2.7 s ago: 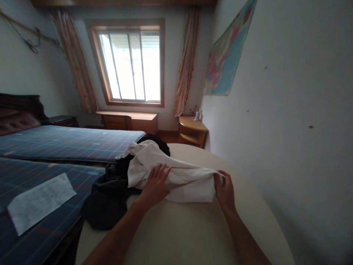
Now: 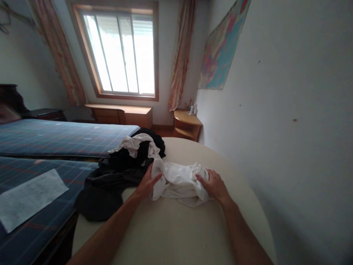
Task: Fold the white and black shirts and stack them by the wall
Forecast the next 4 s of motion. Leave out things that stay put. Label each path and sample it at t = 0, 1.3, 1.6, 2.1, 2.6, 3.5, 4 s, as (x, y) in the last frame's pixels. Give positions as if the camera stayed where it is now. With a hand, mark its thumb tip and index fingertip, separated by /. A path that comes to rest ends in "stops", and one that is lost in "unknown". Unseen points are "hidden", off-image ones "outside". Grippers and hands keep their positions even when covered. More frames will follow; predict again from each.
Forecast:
white T-shirt: (179, 183) (186, 214) (190, 209) (193, 210) (194, 207) (193, 195) (190, 182)
left hand: (162, 174)/(158, 163) (159, 183)/(171, 179) (163, 180)/(159, 165) (163, 190)/(168, 173) (169, 194)/(170, 179) (171, 191)/(175, 188) (154, 170)/(154, 169)
right hand: (199, 175)/(202, 173) (191, 185)/(190, 180) (215, 176)/(212, 174) (195, 183)/(198, 174) unknown

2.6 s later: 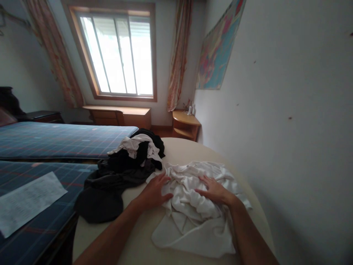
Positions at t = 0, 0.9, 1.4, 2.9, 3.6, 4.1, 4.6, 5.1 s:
white T-shirt: (194, 206) (193, 195) (190, 182) (190, 180) (185, 203) (183, 206) (184, 209) (177, 204)
left hand: (169, 194)/(170, 179) (172, 191)/(175, 187) (154, 170)/(154, 169) (158, 180)/(161, 181) (171, 195)/(174, 186) (159, 179)/(160, 168) (164, 187)/(168, 177) (150, 148)/(155, 140)

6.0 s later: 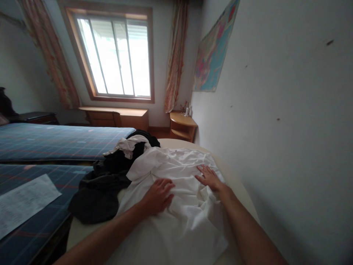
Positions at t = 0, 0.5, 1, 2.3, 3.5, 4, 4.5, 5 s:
white T-shirt: (176, 202) (173, 199) (171, 202) (170, 191) (172, 195) (171, 198) (176, 204) (179, 204)
left hand: (172, 196)/(176, 188) outside (228, 264)/(231, 238) (196, 232)/(203, 215) outside/(222, 258) (198, 231)/(203, 213) (196, 260)/(208, 246) (172, 236)/(173, 206)

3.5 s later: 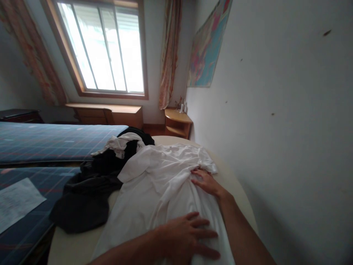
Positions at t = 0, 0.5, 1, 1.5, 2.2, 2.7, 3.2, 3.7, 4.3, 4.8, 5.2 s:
white T-shirt: (167, 195) (166, 198) (171, 205) (174, 204) (177, 196) (179, 195) (180, 197) (180, 196) (177, 190) (178, 194) (178, 193)
left hand: outside/(219, 258) (195, 232)/(200, 212) (193, 264)/(205, 248) (167, 239)/(169, 206) (163, 178)/(161, 169) (175, 187)/(175, 174) (175, 187)/(174, 173) (174, 187)/(174, 173) (169, 177)/(170, 170) (174, 184)/(172, 171) (174, 184)/(173, 171)
right hand: (191, 181)/(191, 173) (188, 170)/(191, 170) (203, 197)/(204, 183) (202, 219)/(205, 199) (203, 168)/(208, 164) (200, 164)/(197, 158) (197, 168)/(196, 166) (188, 171)/(193, 164) (170, 160)/(175, 154) (191, 163)/(197, 157) (187, 160)/(194, 155)

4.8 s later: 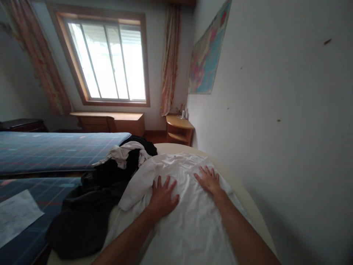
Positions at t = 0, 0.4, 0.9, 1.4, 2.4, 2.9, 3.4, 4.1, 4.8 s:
white T-shirt: (183, 208) (183, 207) (182, 202) (182, 200) (184, 215) (184, 216) (184, 216) (183, 226) (183, 231)
left hand: (178, 196)/(176, 181) (178, 197)/(176, 181) (178, 197)/(177, 182) (178, 197)/(178, 182) (176, 195)/(175, 181) (180, 217)/(182, 200) stops
right hand: (195, 173)/(201, 166) (191, 170)/(198, 163) (186, 163)/(192, 158) (178, 158)/(181, 155) (204, 188)/(206, 180) (212, 188)/(210, 183) (222, 186)/(222, 180) (227, 191)/(229, 185) (212, 192)/(211, 193)

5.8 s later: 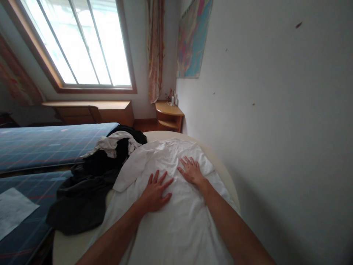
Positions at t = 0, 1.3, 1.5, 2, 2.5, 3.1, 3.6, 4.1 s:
white T-shirt: (174, 199) (170, 200) (171, 200) (170, 200) (169, 199) (162, 186) stops
left hand: (170, 195)/(174, 180) (169, 195)/(173, 180) (169, 195)/(173, 180) (169, 194)/(171, 176) (169, 191)/(176, 178) (172, 199)/(183, 184) (172, 195)/(181, 181) (172, 193)/(180, 181)
right hand: (178, 167)/(180, 159) (188, 172)/(186, 164) (190, 174)/(192, 173) (180, 182)/(181, 178) (176, 171)/(177, 172) (176, 146)/(178, 144) (178, 140)/(179, 141) (172, 156)/(173, 151)

